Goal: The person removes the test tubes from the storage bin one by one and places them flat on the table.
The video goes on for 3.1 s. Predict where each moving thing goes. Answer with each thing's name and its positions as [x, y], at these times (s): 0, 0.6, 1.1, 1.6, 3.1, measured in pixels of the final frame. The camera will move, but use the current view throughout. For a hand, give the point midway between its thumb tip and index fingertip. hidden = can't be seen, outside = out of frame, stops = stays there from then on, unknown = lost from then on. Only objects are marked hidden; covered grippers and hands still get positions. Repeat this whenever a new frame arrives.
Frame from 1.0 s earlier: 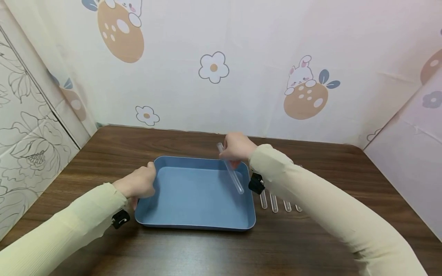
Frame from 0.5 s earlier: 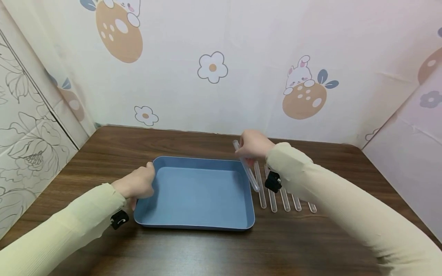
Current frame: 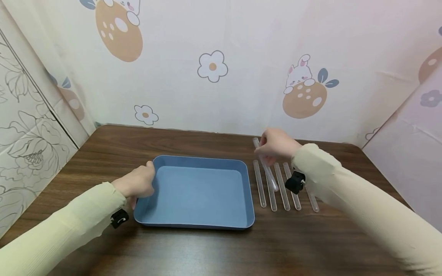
clear test tube: [267, 165] [289, 174] [303, 179] [316, 181] [319, 188]
right hand: [266, 155] [290, 164] [304, 170] [318, 170] [321, 177]

